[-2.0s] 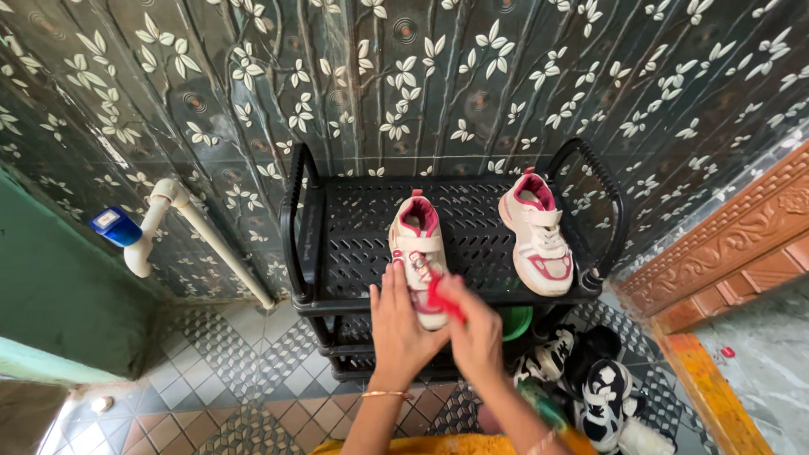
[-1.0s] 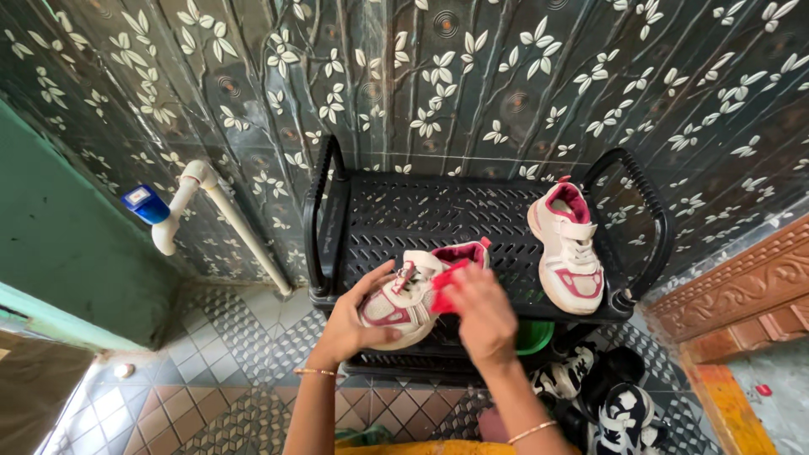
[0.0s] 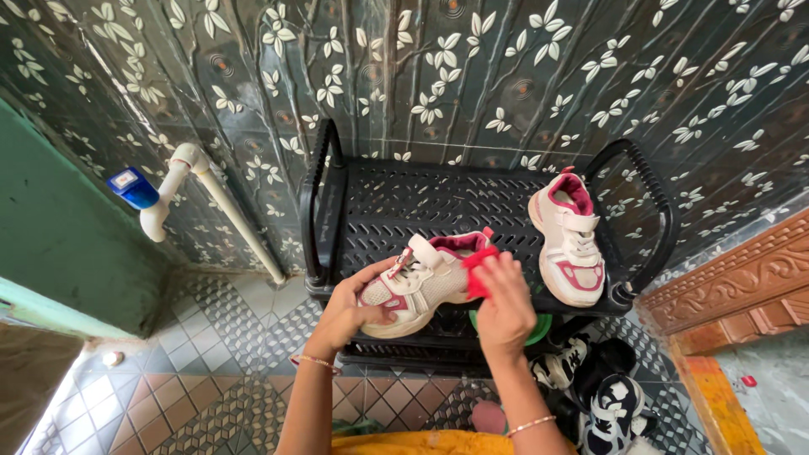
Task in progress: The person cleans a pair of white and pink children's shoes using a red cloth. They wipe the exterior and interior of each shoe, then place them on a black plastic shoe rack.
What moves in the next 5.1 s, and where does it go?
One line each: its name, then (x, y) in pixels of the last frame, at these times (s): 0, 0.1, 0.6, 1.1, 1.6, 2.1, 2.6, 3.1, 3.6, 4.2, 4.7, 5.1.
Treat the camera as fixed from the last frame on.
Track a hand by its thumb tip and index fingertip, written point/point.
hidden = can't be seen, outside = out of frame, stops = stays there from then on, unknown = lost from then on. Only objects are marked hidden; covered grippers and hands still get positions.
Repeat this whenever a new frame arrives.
red cloth: (479, 270) (461, 274) (439, 290) (420, 291) (436, 281) (453, 275) (431, 296) (433, 296) (409, 314) (446, 279) (433, 276) (387, 311)
left hand: (387, 320)/(400, 265) (388, 319)/(399, 263) (386, 318)/(398, 262) (385, 315)/(398, 260) (389, 316)/(398, 260) (382, 286)/(397, 265) stops
right hand: (485, 277)/(473, 265) (475, 294)/(460, 274) (453, 308)/(436, 290) (432, 301)/(422, 286) (449, 289)/(438, 276) (461, 280)/(453, 276) (438, 303)/(428, 291) (437, 306)/(432, 296) (421, 327)/(409, 317) (458, 289)/(448, 279) (444, 293)/(436, 281) (396, 333)/(381, 324)

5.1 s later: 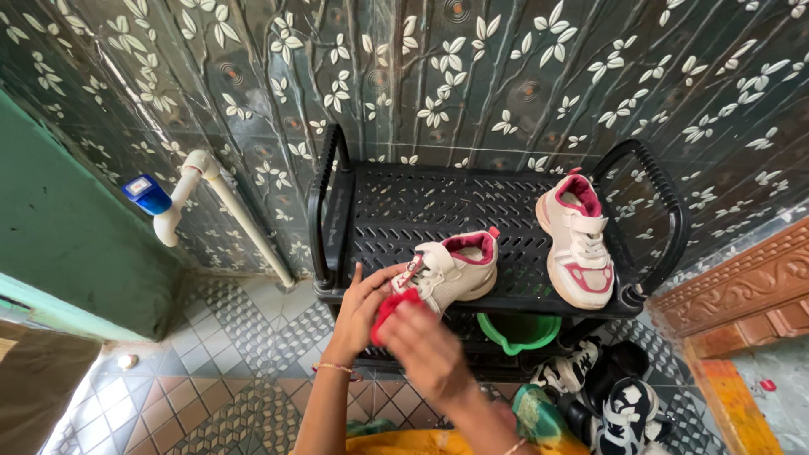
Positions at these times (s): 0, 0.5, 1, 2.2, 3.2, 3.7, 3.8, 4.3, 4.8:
red cloth: (394, 312) (400, 312) (420, 311) (397, 334) (399, 305) (463, 274) (415, 308) (423, 295) (428, 293)
right hand: (404, 334)/(389, 324) (398, 349)/(385, 337) (414, 337)/(405, 324) (392, 358)/(381, 344) (387, 340)/(386, 316) (476, 289)/(460, 270) (431, 327)/(416, 306) (443, 316)/(425, 303) (449, 318)/(431, 305)

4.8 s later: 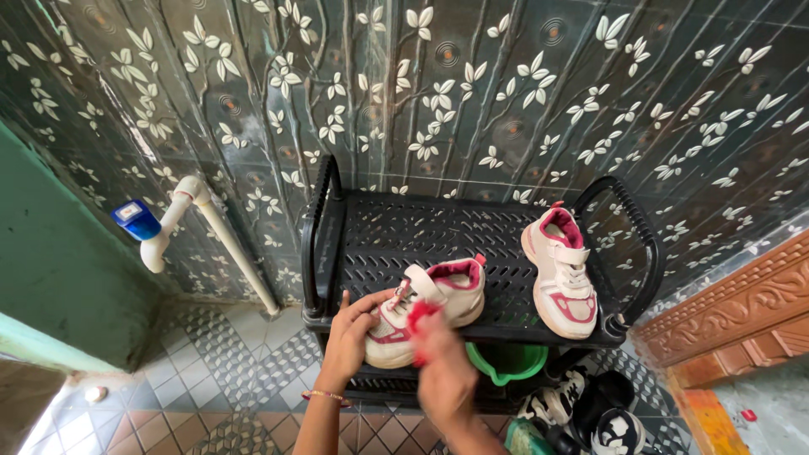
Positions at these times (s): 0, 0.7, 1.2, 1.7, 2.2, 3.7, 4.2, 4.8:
red cloth: (422, 324) (416, 330) (427, 329) (402, 349) (410, 348) (402, 353) (417, 342) (407, 324)
right hand: (442, 349)/(425, 336) (423, 348)/(418, 340) (434, 348)/(425, 342) (395, 380)/(386, 374) (402, 375)/(389, 367) (400, 378)/(391, 368) (426, 358)/(417, 343) (420, 341)/(413, 338)

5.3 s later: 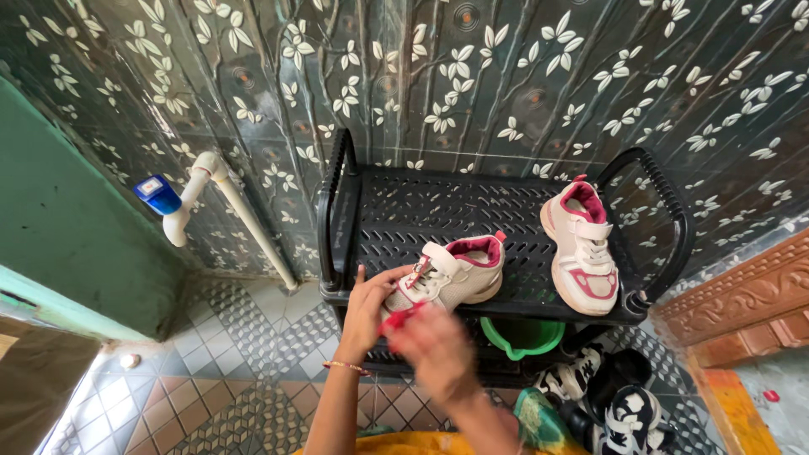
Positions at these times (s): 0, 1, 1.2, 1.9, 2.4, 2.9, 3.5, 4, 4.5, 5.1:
white and pink child's shoe: (441, 281) (439, 278) (440, 282) (456, 272) (459, 274) (460, 277) (466, 277) (467, 276) (468, 275) (460, 274)
red cloth: (401, 318) (446, 309) (487, 286) (492, 276) (520, 269) (508, 274) (459, 284) (459, 284) (458, 285) (480, 289)
left hand: (385, 285)/(413, 271) (385, 278)/(410, 269) (404, 288)/(410, 271) (443, 303)/(422, 268) (443, 299)/(423, 266) (445, 300)/(427, 269) (440, 297)/(423, 267) (440, 296)/(424, 269) (435, 292)/(420, 269) (435, 287)/(416, 267)
right hand: (406, 338)/(395, 331) (451, 313)/(451, 310) (497, 294)/(494, 282) (492, 292)/(490, 284) (525, 288)/(519, 268) (494, 282)/(485, 279) (461, 300)/(447, 285) (456, 302)/(442, 288) (472, 305)/(460, 289) (490, 301)/(478, 293)

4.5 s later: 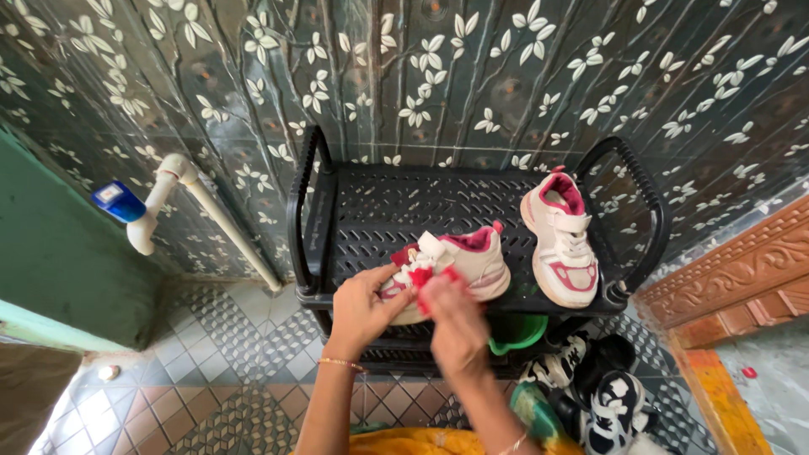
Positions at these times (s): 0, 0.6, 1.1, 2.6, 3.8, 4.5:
red cloth: (432, 283) (454, 286) (448, 286) (414, 289) (464, 278) (413, 300)
left hand: (411, 291)/(395, 269) (410, 286)/(391, 267) (411, 285)/(394, 267) (391, 273)/(392, 273) (382, 267)/(387, 282) (382, 266)/(388, 276)
right hand: (447, 303)/(434, 287) (465, 297)/(453, 291) (453, 297)/(446, 299) (419, 302)/(415, 299) (470, 288)/(459, 278) (420, 314)/(406, 303)

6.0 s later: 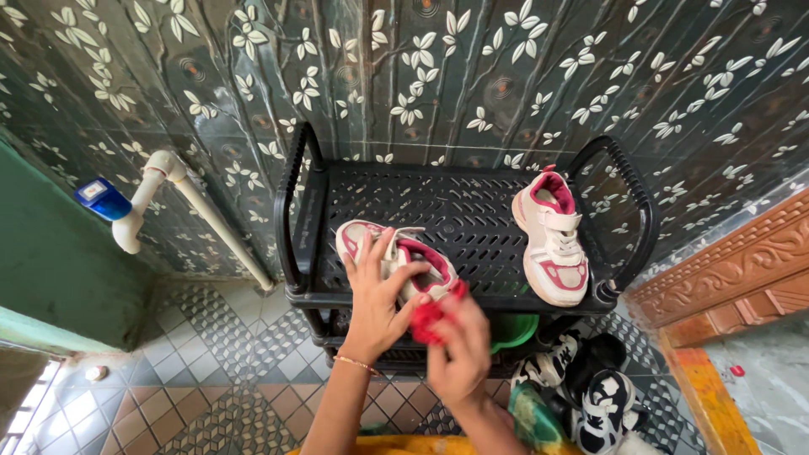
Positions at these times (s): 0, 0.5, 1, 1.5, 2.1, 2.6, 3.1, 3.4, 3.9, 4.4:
red cloth: (434, 317) (426, 315) (428, 306) (445, 299) (424, 310) (440, 298) (431, 319) (430, 310) (422, 323) (433, 305)
left hand: (428, 294)/(423, 267) (412, 289)/(421, 262) (414, 294)/(419, 260) (414, 286)/(409, 274) (422, 296)/(419, 283) (421, 294)/(419, 283) (418, 290)/(409, 281) (417, 288)/(410, 279) (415, 291)/(408, 283) (411, 292)/(404, 285)
right hand: (444, 325)/(441, 316) (429, 326)/(422, 320) (423, 325)/(413, 313) (459, 310)/(451, 295) (436, 316)/(426, 302) (455, 301)/(458, 287) (439, 321)/(423, 311) (436, 323)/(422, 313) (427, 332)/(416, 326) (406, 334)/(409, 315)

